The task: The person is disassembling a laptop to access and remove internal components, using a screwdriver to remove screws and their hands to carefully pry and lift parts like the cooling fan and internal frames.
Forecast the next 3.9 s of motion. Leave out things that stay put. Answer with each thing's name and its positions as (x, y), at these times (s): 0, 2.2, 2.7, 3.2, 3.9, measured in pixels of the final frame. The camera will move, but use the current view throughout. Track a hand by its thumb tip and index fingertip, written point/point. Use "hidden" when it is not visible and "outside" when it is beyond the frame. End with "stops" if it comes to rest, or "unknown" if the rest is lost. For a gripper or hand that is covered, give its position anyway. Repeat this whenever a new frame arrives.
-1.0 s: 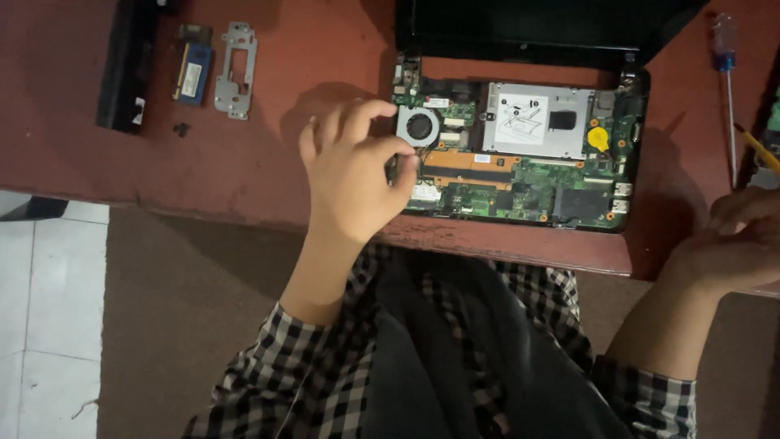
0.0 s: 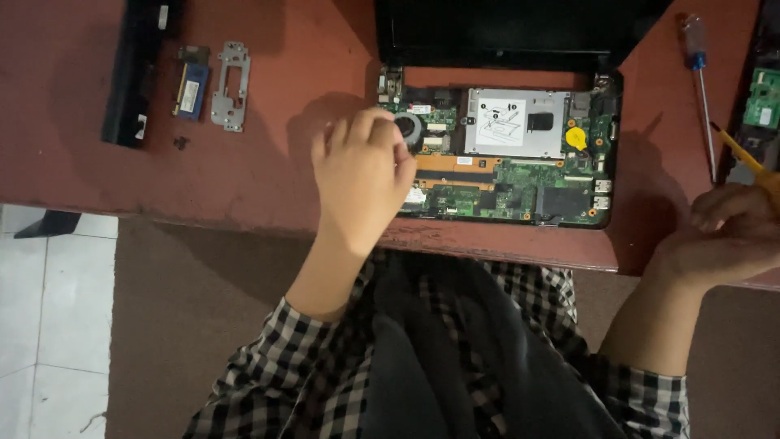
laptop cooling fan: (407, 128) (312, 114) (292, 77) (301, 44) (222, 14)
left hand: (391, 148)/(392, 152) (287, 108)/(306, 79) (300, 94)/(299, 58) (308, 57)/(311, 31) (232, 37)/outside

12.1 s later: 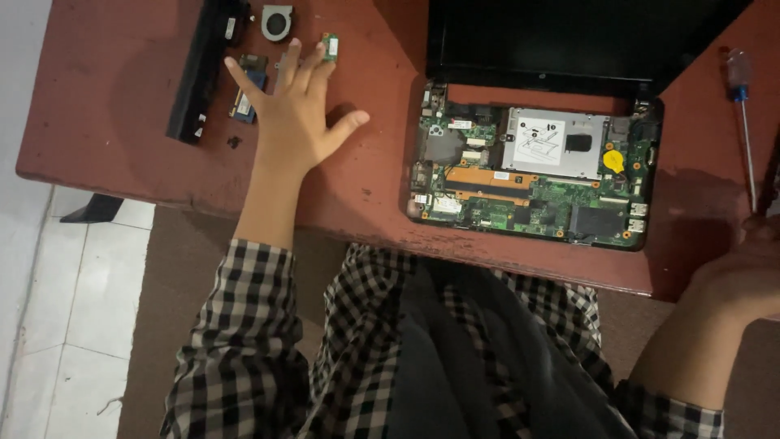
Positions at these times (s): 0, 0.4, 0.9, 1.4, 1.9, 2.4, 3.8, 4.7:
small green circuit board: (330, 49) (318, 25) (315, 37) (315, 37) hidden hidden hidden hidden
yellow screwdriver with red cap: hidden hidden hidden (745, 180) (537, 158) (502, 157) (487, 160) (495, 161)
left hand: (367, 112)/(331, 64) (356, 88)/(319, 42) (465, 184)/(442, 163) (437, 157)/(436, 166) (444, 167)/(442, 153) (443, 174)/(438, 171) (445, 175)/(446, 176) (418, 157)/(427, 170)
right hand: outside outside outside/(779, 241) outside (498, 169)/(540, 137) (467, 173)/(505, 146) (458, 171)/(461, 175) (467, 177)/(477, 137)

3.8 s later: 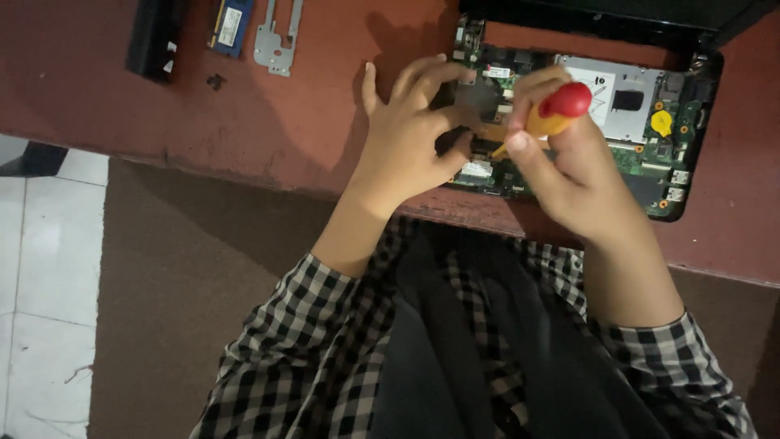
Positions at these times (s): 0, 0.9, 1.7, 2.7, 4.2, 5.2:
yellow screwdriver with red cap: (548, 118) (552, 120) (543, 110) (561, 122) (579, 103) (722, 102)
left hand: (470, 134)/(471, 135) (441, 112)/(450, 127) (451, 127)/(465, 121) (452, 129)/(470, 120) (478, 153)/(477, 144) (318, 42)/(313, 49)
right hand: (514, 131)/(508, 135) (516, 138)/(533, 89) (530, 129)/(527, 105) (530, 138)/(536, 83) (560, 121)/(600, 46) (725, 108)/(725, 81)

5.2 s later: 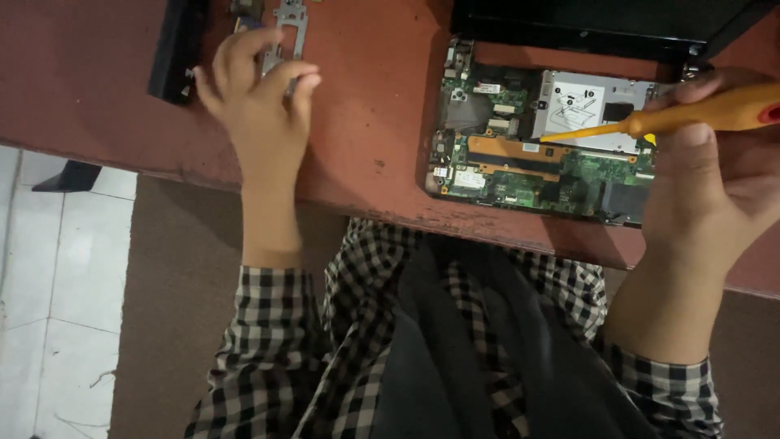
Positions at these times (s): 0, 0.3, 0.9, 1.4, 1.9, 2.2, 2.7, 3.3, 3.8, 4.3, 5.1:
yellow screwdriver with red cap: (695, 116) (685, 118) (533, 134) (535, 117) (541, 111) (498, 134) (495, 149) (488, 135) (498, 132) (498, 133) (489, 133)
left hand: (319, 68)/(314, 73) (324, 73)/(323, 83) (333, 77)/(334, 85) (371, 103)/(364, 104) (455, 191)/(447, 156) stops
right hand: (696, 122)/(698, 96) (673, 123)/(685, 97) (520, 148)/(557, 100) (518, 126)/(568, 77) (518, 108)/(580, 72) (482, 153)/(500, 97) (469, 162)/(476, 129) (506, 139)/(478, 95) (527, 125)/(494, 95) (524, 131)/(500, 99) (508, 133)/(492, 96)

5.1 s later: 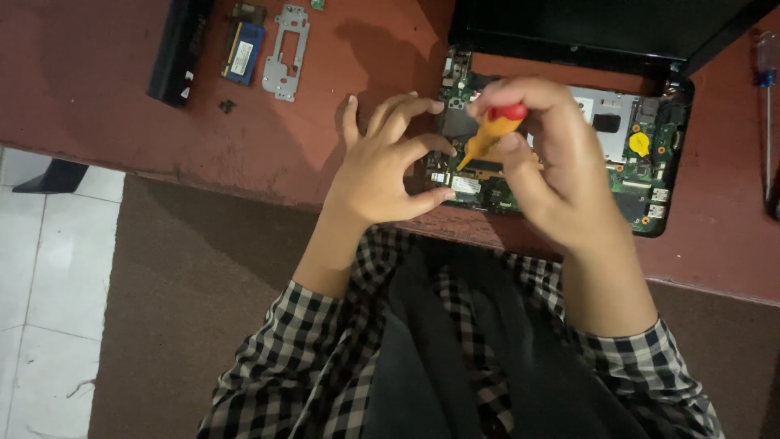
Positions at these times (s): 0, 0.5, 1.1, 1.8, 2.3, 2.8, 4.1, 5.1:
yellow screwdriver with red cap: (490, 133) (496, 125) (491, 134) (490, 137) (495, 132) (524, 125) (679, 114) (605, 119)
left hand: (450, 194)/(446, 158) (455, 185)/(445, 147) (456, 183)/(445, 145) (457, 181)/(445, 145) (455, 183)/(446, 146) (460, 183)/(451, 165) (334, 87)/(330, 76) (486, 175)/(472, 146)
right hand: (508, 132)/(493, 97) (523, 118)/(505, 81) (503, 134)/(495, 107) (481, 141)/(486, 105) (502, 133)/(499, 97) (542, 131)/(548, 87) (689, 118)/(700, 89) (618, 130)/(660, 83)

